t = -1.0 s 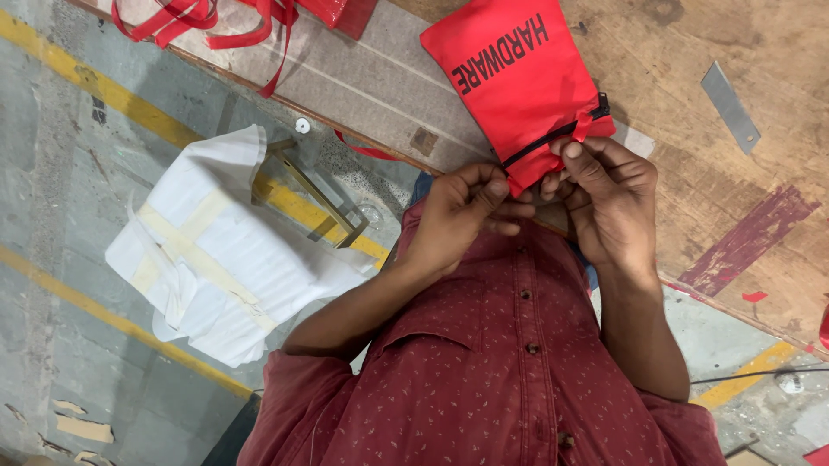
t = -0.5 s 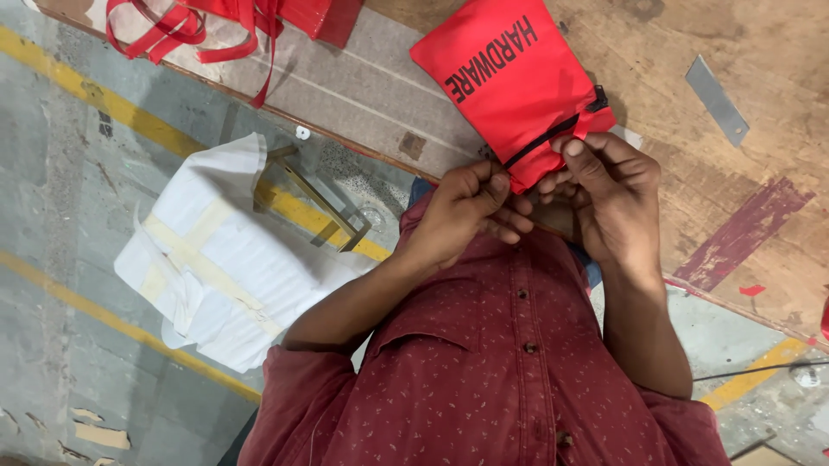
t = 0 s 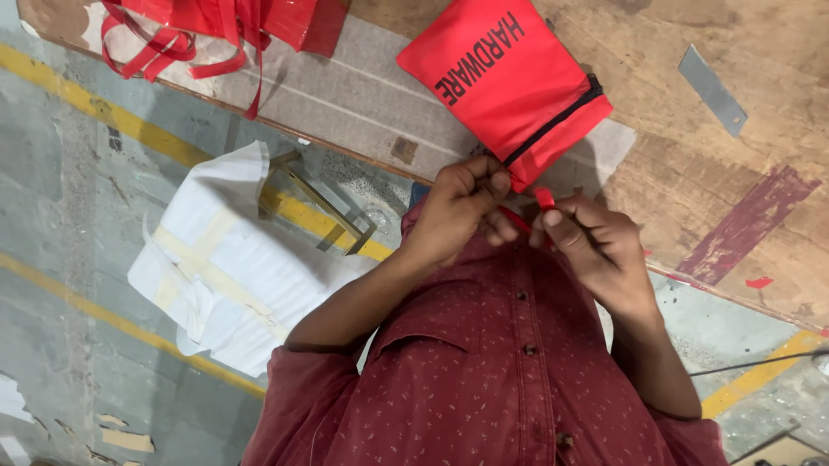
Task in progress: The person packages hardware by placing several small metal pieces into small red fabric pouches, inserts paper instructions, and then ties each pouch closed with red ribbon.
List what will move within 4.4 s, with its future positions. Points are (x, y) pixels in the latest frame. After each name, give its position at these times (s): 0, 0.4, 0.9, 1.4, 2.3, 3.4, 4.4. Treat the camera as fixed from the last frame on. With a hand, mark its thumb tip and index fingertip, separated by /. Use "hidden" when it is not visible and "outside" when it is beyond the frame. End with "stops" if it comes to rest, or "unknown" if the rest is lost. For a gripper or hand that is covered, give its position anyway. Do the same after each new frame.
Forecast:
red ribbon: (534, 214) (529, 225) stops
right hand: (555, 215)/(546, 223) (559, 209)/(550, 220) (554, 207)/(546, 221) (551, 199)/(547, 221) stops

